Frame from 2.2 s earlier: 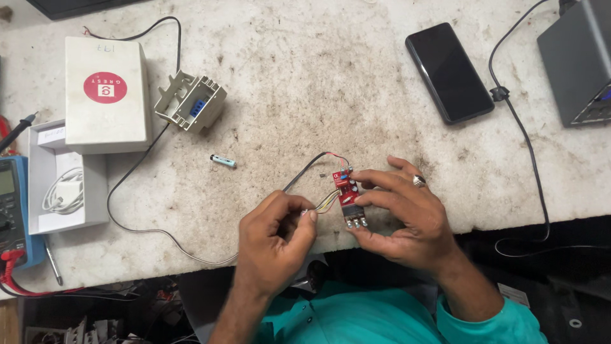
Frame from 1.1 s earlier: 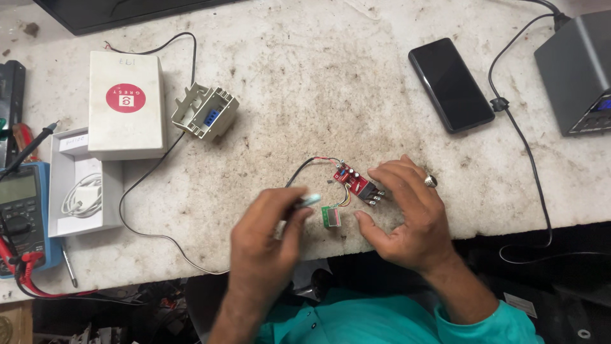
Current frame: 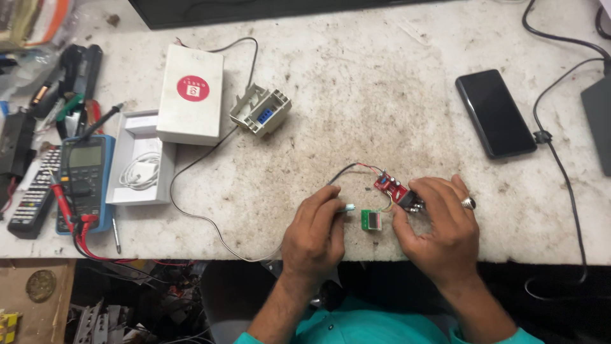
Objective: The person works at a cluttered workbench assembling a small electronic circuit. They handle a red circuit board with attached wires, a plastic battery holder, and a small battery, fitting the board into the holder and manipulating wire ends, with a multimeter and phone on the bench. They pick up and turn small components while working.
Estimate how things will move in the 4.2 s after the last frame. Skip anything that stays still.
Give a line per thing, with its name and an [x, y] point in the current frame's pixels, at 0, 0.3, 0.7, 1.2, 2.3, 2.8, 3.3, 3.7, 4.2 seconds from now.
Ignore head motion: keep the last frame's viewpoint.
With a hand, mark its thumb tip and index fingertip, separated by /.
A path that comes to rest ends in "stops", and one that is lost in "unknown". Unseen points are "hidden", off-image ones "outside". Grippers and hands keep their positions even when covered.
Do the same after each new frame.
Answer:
small light-blue battery: [345, 207] [288, 190] stops
deep grey plastic housing: [268, 112] [268, 112] [268, 112] [268, 112] [375, 214] [374, 203] [445, 177] [389, 265] [368, 258]
small blue plastic button block: [264, 116] [264, 116] [264, 116] [264, 116] [371, 219] [301, 217] [283, 181] [363, 272] [369, 268]
left hand: [342, 216]/[340, 202] [289, 197]/[286, 184] [291, 198]/[283, 185] [272, 146]/[244, 118] [347, 237]/[340, 192] [294, 219]/[302, 196] [291, 189]/[294, 170] [348, 281]/[348, 264] [357, 277]/[354, 267]
right hand: [399, 207]/[413, 184] [400, 207]/[412, 183] [400, 211]/[412, 182] [399, 206]/[412, 182] [384, 235]/[397, 179] [377, 224]/[379, 182] [459, 185]/[445, 149] [392, 289]/[387, 223] [365, 281]/[391, 246]

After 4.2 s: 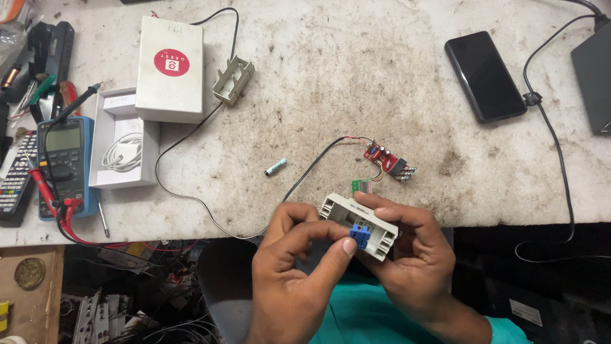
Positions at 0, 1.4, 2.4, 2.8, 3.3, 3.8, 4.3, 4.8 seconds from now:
deep grey plastic housing: [359, 226] [370, 246] [381, 242] [373, 250] [366, 250] [334, 215] [283, 150] [292, 134]
small blue plastic button block: [360, 235] [373, 256] [372, 249] [371, 247] [372, 247] [336, 213] [288, 147] [298, 133]
left hand: [348, 244]/[345, 235] [358, 264]/[363, 239] [371, 253]/[366, 228] [357, 261]/[354, 238] [389, 293]/[358, 246] [326, 230]/[301, 202] [284, 166]/[260, 132] [290, 159]/[262, 111]
right hand: [357, 250]/[382, 213] [386, 252]/[367, 209] [391, 251]/[373, 211] [394, 252]/[372, 211] [390, 258]/[371, 213] [393, 233]/[406, 189] [403, 190]/[417, 145] [395, 183]/[411, 140]

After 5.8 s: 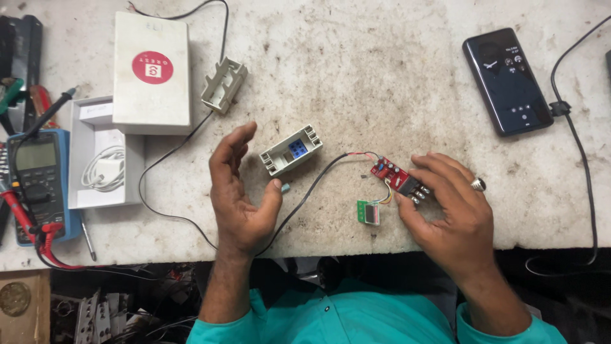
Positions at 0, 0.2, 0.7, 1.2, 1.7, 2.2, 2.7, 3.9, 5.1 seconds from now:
red circuit board with attached wire: [397, 179] [401, 177] [398, 179] [395, 177] [397, 177] [403, 180] [406, 191] [416, 191] [411, 215]
small green display board with wires: [368, 213] [368, 213] [368, 213] [368, 213] [368, 213] [371, 209] [375, 207] [333, 215] [277, 259]
deep grey plastic housing: [291, 151] [291, 151] [291, 151] [291, 151] [291, 151] [291, 151] [291, 151] [291, 151] [305, 204]
small blue plastic button block: [297, 148] [297, 148] [297, 148] [297, 148] [297, 148] [297, 148] [297, 148] [297, 148] [312, 199]
left hand: [272, 185]/[238, 130] [273, 185]/[240, 131] [269, 188]/[242, 132] [264, 190]/[239, 129] [265, 187]/[236, 128] [379, 220]/[371, 177] [392, 205]/[383, 194] [352, 209]/[349, 204] [263, 268]/[250, 253]
right hand: [402, 198]/[411, 173] [403, 196]/[414, 170] [401, 196]/[412, 170] [400, 195]/[414, 164] [400, 195]/[417, 166] [401, 195]/[416, 173] [399, 206]/[414, 182] [400, 200]/[420, 174] [333, 215]/[324, 181]

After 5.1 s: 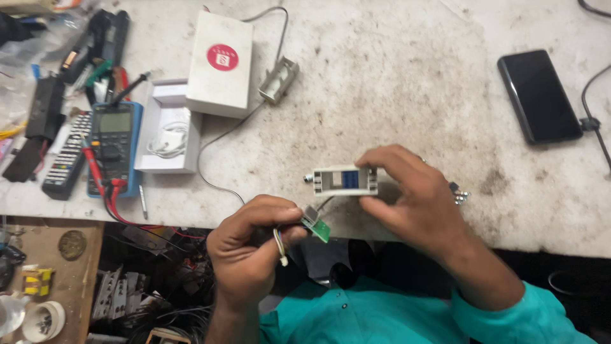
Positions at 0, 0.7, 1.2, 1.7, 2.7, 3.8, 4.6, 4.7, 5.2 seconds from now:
red circuit board with attached wire: [453, 192] [453, 192] [453, 192] [453, 192] [453, 192] [453, 192] [443, 181] [442, 184] [404, 187]
small green display board with wires: [316, 226] [370, 212] [368, 210] [365, 212] [362, 209] [342, 171] [327, 131] stops
deep grey plastic housing: [345, 181] [368, 212] [366, 211] [364, 211] [365, 210] [344, 172] [327, 130] stops
left hand: [302, 232]/[295, 214] [361, 211]/[353, 201] [362, 206]/[347, 197] [347, 210]/[342, 197] [344, 226]/[345, 187] [320, 188]/[320, 157] [299, 179]/[291, 155] [320, 198]/[317, 176] [366, 202]/[370, 171]
right hand: [367, 197]/[363, 163] [383, 228]/[385, 196] [381, 230]/[382, 195] [381, 231]/[381, 197] [377, 230]/[378, 206] [411, 213]/[427, 195] [429, 194]/[446, 178] [428, 197]/[443, 180] [394, 209]/[407, 172]

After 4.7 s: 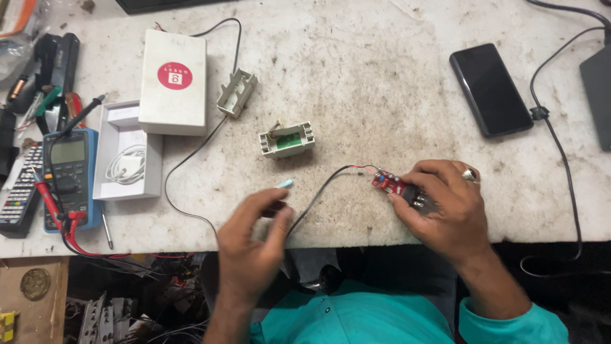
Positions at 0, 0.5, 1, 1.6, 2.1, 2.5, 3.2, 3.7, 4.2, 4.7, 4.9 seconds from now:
red circuit board with attached wire: [399, 188] [358, 195] [359, 192] [354, 190] [330, 168] [276, 135] [277, 132] [281, 132] [281, 125] stops
small light-blue battery: [284, 184] [284, 184] [284, 184] [283, 189] [263, 172] stops
left hand: [287, 210]/[281, 189] [332, 210]/[330, 180] [332, 223]/[333, 216] [285, 195]/[279, 187] [267, 182]/[259, 165] [268, 160]/[264, 128] [266, 150]/[264, 123] [261, 147]/[264, 122] [261, 144]/[259, 113] [266, 142]/[262, 127] [267, 142]/[261, 126]
right hand: [395, 198]/[406, 180] [362, 214]/[369, 177] [368, 208]/[372, 186] [369, 209]/[369, 183] [349, 179]/[343, 158] [313, 145]/[302, 134] [311, 141]/[305, 124] [311, 140]/[305, 122] [321, 144]/[302, 117] [318, 142]/[295, 112] [318, 137]/[297, 116]

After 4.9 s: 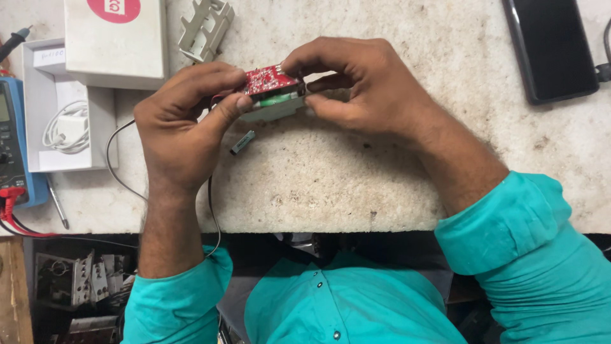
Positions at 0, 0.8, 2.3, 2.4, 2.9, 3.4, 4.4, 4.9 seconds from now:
red circuit board with attached wire: [268, 79] [268, 74] [251, 89] [251, 78] [251, 66] [256, 88] [257, 78] [265, 87]
deep grey plastic housing: [273, 107] [272, 102] [262, 118] [264, 107] [261, 99] [261, 121] [267, 106] [271, 113]
left hand: [247, 102]/[238, 80] [235, 88]/[239, 73] [239, 111]/[241, 71] [241, 118]/[241, 68] [249, 137]/[241, 77] [254, 130]/[245, 79] [256, 128]/[234, 82] [260, 133]/[241, 87]
right hand: [315, 97]/[287, 67] [311, 89]/[287, 59] [283, 125]/[259, 77] [279, 120]/[264, 63] [282, 113]/[274, 40] [277, 140]/[265, 63] [304, 108]/[284, 54] [302, 117]/[283, 75]

